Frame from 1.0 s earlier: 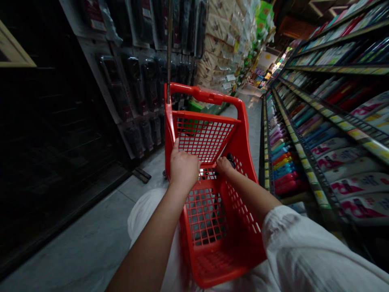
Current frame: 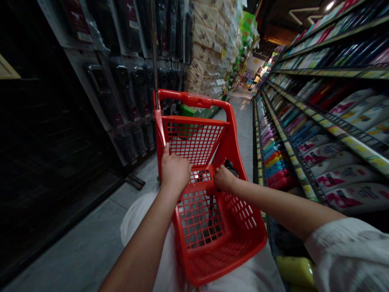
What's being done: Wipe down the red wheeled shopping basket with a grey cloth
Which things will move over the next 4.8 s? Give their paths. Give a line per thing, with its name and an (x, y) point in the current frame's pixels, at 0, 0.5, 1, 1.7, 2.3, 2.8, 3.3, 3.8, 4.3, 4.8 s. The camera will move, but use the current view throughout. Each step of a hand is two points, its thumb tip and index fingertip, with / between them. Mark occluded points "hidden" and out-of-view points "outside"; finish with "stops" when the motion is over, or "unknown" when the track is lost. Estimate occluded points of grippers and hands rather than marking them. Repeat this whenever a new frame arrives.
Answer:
grey cloth: (229, 169) (230, 164) (236, 181) (227, 176) (246, 200) (234, 146) (237, 201) (220, 159) (215, 197) (221, 235)
right hand: (219, 183)/(219, 184) (221, 179)/(221, 179) (228, 197)/(229, 199) (229, 179)/(227, 179) (237, 222)/(236, 224) (220, 156)/(220, 159) (232, 223)/(230, 224) (209, 166)/(209, 167) (217, 201)/(212, 197) (226, 240)/(220, 238)

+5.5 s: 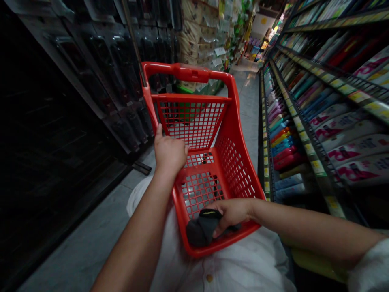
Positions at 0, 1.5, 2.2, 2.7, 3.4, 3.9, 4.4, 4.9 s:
red wheeled shopping basket: (199, 162) (198, 161) (199, 161) (198, 160) (198, 161) (198, 159) (192, 149) (190, 144)
grey cloth: (205, 227) (190, 173) (209, 177) (220, 196) (203, 223) (216, 217) (207, 219) (223, 199)
left hand: (189, 145)/(188, 148) (189, 147)/(186, 147) (188, 145)/(188, 147) (189, 145)/(187, 146) (189, 142)/(186, 148) (186, 143)/(179, 145) (181, 134)/(176, 135) (178, 125)/(177, 129)
right hand: (213, 249)/(207, 230) (195, 175)/(191, 171) (215, 181)/(210, 177) (215, 202)/(210, 196) (202, 244)/(197, 230) (225, 244)/(216, 227) (211, 221)/(208, 219) (229, 202)/(225, 206)

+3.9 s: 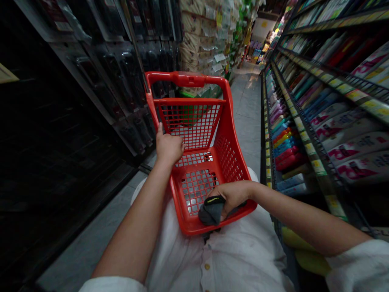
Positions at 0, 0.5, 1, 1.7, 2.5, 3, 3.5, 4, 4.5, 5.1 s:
red wheeled shopping basket: (198, 158) (192, 149) (190, 145) (191, 143) (195, 143) (188, 143) (186, 137) (187, 136) (190, 130) (191, 125)
grey cloth: (212, 210) (204, 212) (219, 195) (229, 172) (233, 119) (231, 109) (221, 121) (258, 91) (229, 118) (258, 97)
left hand: (186, 144)/(180, 146) (182, 136)/(177, 137) (179, 127)/(178, 131) (159, 147)/(157, 143) (165, 134)/(165, 126) (151, 129)/(153, 120) (209, 142)/(206, 148) (207, 143)/(203, 153) (211, 136)/(200, 146) (211, 135)/(197, 144)
right hand: (219, 232)/(212, 219) (208, 214)/(204, 212) (225, 197)/(220, 201) (239, 172)/(228, 177) (240, 127)/(230, 120) (237, 115)/(229, 109) (227, 129)/(218, 119) (260, 101)/(255, 91) (235, 125)/(227, 116) (258, 99)/(257, 91)

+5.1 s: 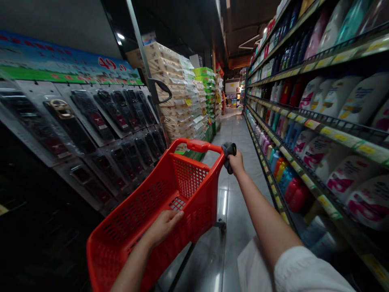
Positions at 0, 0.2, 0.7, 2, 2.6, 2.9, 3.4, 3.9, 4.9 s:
red wheeled shopping basket: (164, 207) (166, 205) (168, 204) (172, 202) (169, 203) (170, 204) (171, 204) (170, 203) (172, 200)
grey cloth: (229, 153) (227, 161) (222, 163) (214, 171) (196, 193) (199, 189) (185, 215) (213, 172) (209, 187)
left hand: (185, 212)/(174, 225) (184, 210)/(172, 222) (187, 209)/(174, 222) (189, 206)/(176, 218) (184, 199)/(193, 211) (181, 200)/(191, 212) (179, 198)/(189, 209) (187, 190)/(196, 196) (195, 196)/(198, 193)
right hand: (229, 155)/(226, 148) (225, 167)/(225, 159) (218, 167)/(220, 163) (213, 179)/(210, 170) (203, 200)/(195, 192) (204, 200)/(195, 192) (194, 216)/(187, 211) (214, 180)/(213, 168) (208, 191)/(207, 183)

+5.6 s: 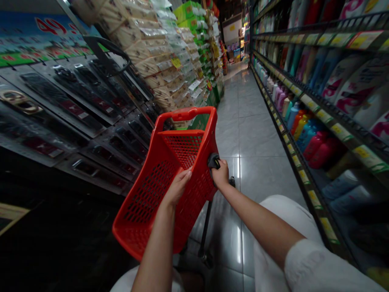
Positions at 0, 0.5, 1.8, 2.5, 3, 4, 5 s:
red wheeled shopping basket: (172, 177) (172, 177) (173, 172) (172, 173) (173, 174) (174, 170) (177, 167)
grey cloth: (213, 162) (206, 159) (217, 161) (216, 165) (219, 173) (219, 174) (215, 182)
left hand: (194, 173)/(200, 167) (194, 171)/(199, 166) (192, 169)/(196, 164) (191, 168)/(195, 164) (192, 168)/(195, 164) (192, 166)/(194, 162) (195, 162)/(196, 160)
right hand: (214, 165)/(211, 161) (204, 167)/(201, 162) (214, 164)/(215, 161) (214, 161)/(215, 160) (215, 169)/(216, 165) (219, 172)/(217, 170) (211, 182)/(212, 180)

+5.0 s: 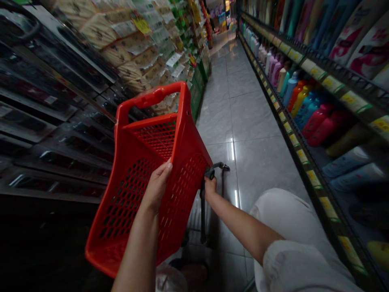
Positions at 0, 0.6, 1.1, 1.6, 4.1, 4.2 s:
grey cloth: (208, 176) (206, 160) (204, 145) (208, 155) (200, 172) (194, 158)
left hand: (176, 163)/(179, 158) (177, 161)/(180, 157) (180, 155)/(185, 151) (180, 153)/(186, 150) (172, 169)/(179, 159) (172, 166)/(180, 157)

